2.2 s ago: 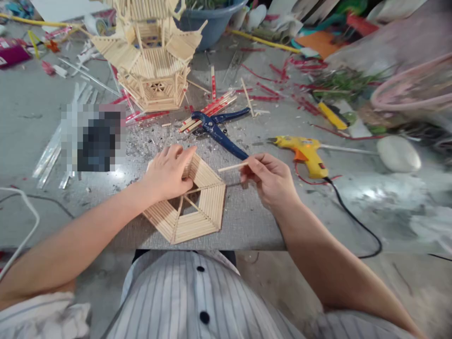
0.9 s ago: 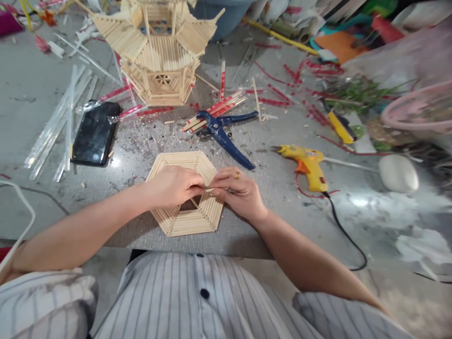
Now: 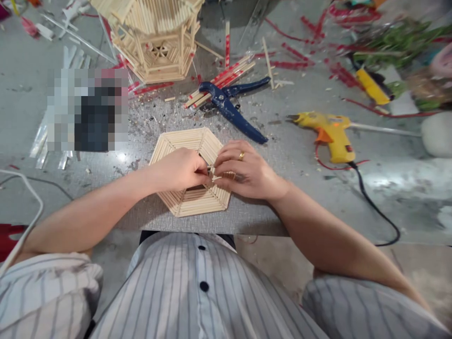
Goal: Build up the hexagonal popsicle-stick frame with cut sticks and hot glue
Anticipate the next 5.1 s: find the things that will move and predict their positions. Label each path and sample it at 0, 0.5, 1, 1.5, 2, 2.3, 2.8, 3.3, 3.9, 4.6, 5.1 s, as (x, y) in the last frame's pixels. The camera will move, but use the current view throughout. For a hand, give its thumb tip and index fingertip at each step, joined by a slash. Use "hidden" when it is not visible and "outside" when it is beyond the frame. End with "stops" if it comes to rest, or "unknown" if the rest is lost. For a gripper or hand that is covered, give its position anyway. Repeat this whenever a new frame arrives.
blue pipe cutter: (225, 102) (225, 102) (225, 102) (225, 102) (225, 102) (225, 102) (225, 102) (225, 102) (225, 99) (279, 55) (306, 84)
short wooden stick: (214, 177) (211, 182) (209, 184) (208, 184) (207, 186) (208, 185) (209, 187) (208, 185) (208, 183) (211, 124) (234, 154)
left hand: (207, 180)/(204, 185) (203, 185)/(202, 189) (202, 186)/(197, 190) (198, 185)/(195, 191) (198, 186)/(195, 191) (199, 186)/(195, 192) (201, 186)/(195, 190) (201, 186)/(194, 188) (201, 185)/(194, 188) (206, 135)/(205, 138) (228, 168)/(227, 169)
right hand: (214, 183)/(215, 178) (214, 184)/(217, 183) (213, 185)/(216, 185) (212, 185)/(217, 186) (212, 185)/(217, 186) (211, 186)/(216, 186) (224, 164)/(225, 168) (248, 132)/(247, 127) (243, 127)/(246, 122) (281, 133)/(272, 139) (271, 161)/(243, 133)

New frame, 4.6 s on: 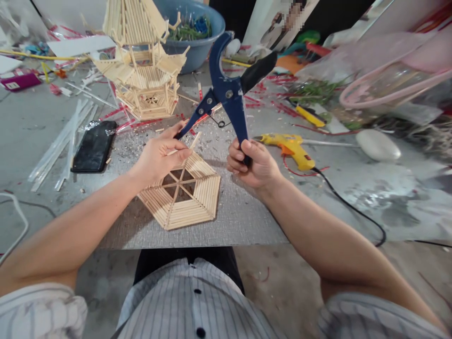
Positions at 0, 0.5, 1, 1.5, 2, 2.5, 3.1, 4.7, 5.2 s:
blue pipe cutter: (230, 96) (248, 109) (247, 117) (229, 128) (212, 144) (206, 154) stops
short wooden stick: (194, 143) (213, 162) (218, 171) (185, 123) (195, 134) (200, 143) (200, 143) (193, 140) (194, 142)
left hand: (190, 151)/(190, 155) (209, 174)/(210, 176) (213, 180)/(211, 186) (187, 132)/(180, 144) (194, 145)/(187, 153) (199, 153)/(186, 161) (196, 153)/(185, 161) (187, 154)/(183, 159) (190, 155)/(187, 159)
right hand: (242, 142)/(243, 152) (239, 162)/(217, 145) (223, 162)/(208, 161) (225, 157)/(229, 131) (218, 168)/(216, 140) (217, 174)/(210, 149) (218, 176)/(211, 152) (217, 171)/(214, 153) (219, 169)/(217, 156)

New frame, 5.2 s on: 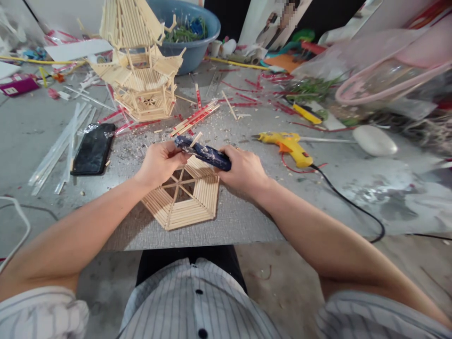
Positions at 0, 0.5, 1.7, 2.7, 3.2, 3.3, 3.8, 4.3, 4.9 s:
blue pipe cutter: (203, 153) (200, 149) (214, 147) (213, 144) (213, 144) (213, 144) (213, 144) (214, 144) (244, 117)
short wooden stick: (192, 142) (188, 140) (195, 191) (192, 196) (192, 196) (193, 195) (192, 196) (191, 196) (178, 157)
left hand: (189, 156)/(186, 159) (185, 151)/(185, 156) (194, 192)/(190, 196) (191, 200)/(186, 204) (191, 201)/(185, 203) (190, 201)/(184, 203) (190, 201)/(185, 203) (191, 201)/(184, 202) (194, 162)/(191, 164)
right hand: (218, 169)/(216, 156) (214, 163)/(216, 158) (211, 159)/(224, 140) (216, 158)/(221, 142) (218, 157)/(221, 144) (218, 157)/(221, 144) (219, 157)/(222, 144) (221, 155)/(223, 148) (230, 144)/(235, 145)

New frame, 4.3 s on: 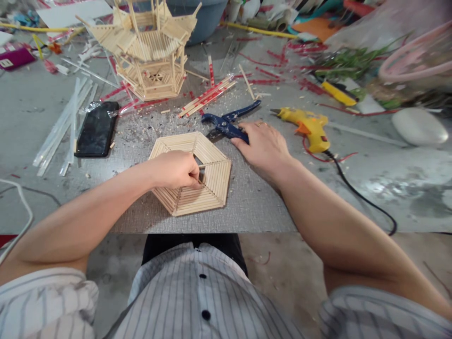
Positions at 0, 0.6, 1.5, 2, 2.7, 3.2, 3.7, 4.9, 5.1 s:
blue pipe cutter: (225, 126) (270, 88) (306, 95) (224, 136) (220, 140) (220, 141) (218, 140) stops
short wooden stick: (199, 182) (187, 139) (199, 132) (205, 135) hidden hidden hidden hidden hidden
left hand: (198, 187)/(191, 189) (205, 144)/(201, 147) (204, 134)/(200, 140) (212, 137)/(201, 143) (211, 141)/(202, 146) (211, 142)/(199, 152) (204, 142)/(198, 151) (202, 140)/(195, 150) (201, 141)/(194, 152)
right hand: (233, 139)/(235, 131) (250, 123)/(253, 126) (250, 130)/(251, 111) (231, 151)/(225, 125) (229, 155)/(223, 133) (228, 156)/(225, 137) (229, 156)/(228, 139) stops

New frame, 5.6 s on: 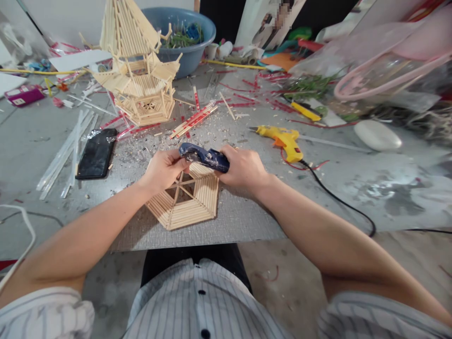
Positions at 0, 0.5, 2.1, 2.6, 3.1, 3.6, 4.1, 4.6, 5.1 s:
left hand: (191, 161)/(185, 172) (189, 159)/(185, 171) (190, 161)/(182, 165) (192, 163)/(187, 163) stops
right hand: (218, 171)/(218, 159) (217, 171)/(219, 159) (217, 170)/(213, 150) (217, 171)/(213, 151) (217, 171)/(213, 152) (218, 171)/(215, 156) (218, 167)/(216, 148) (216, 169)/(213, 150) (216, 170)/(213, 151)

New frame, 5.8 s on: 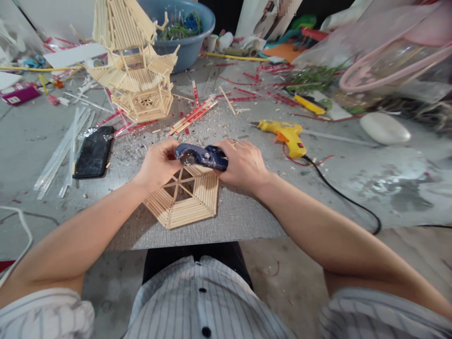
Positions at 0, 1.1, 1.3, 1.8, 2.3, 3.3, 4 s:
blue pipe cutter: (202, 156) (246, 123) (237, 117) (210, 141) (199, 148) stops
left hand: (191, 163)/(184, 160) (184, 151)/(181, 155) (184, 145)/(183, 155) (186, 144)/(186, 145) (180, 154)/(187, 153) (178, 152)/(185, 153) (180, 151)/(181, 158)
right hand: (216, 168)/(215, 150) (246, 138)/(247, 144) (234, 144)/(234, 145) (217, 157)/(213, 131) (211, 163)/(207, 140) (211, 162)/(207, 142) (209, 163)/(207, 146)

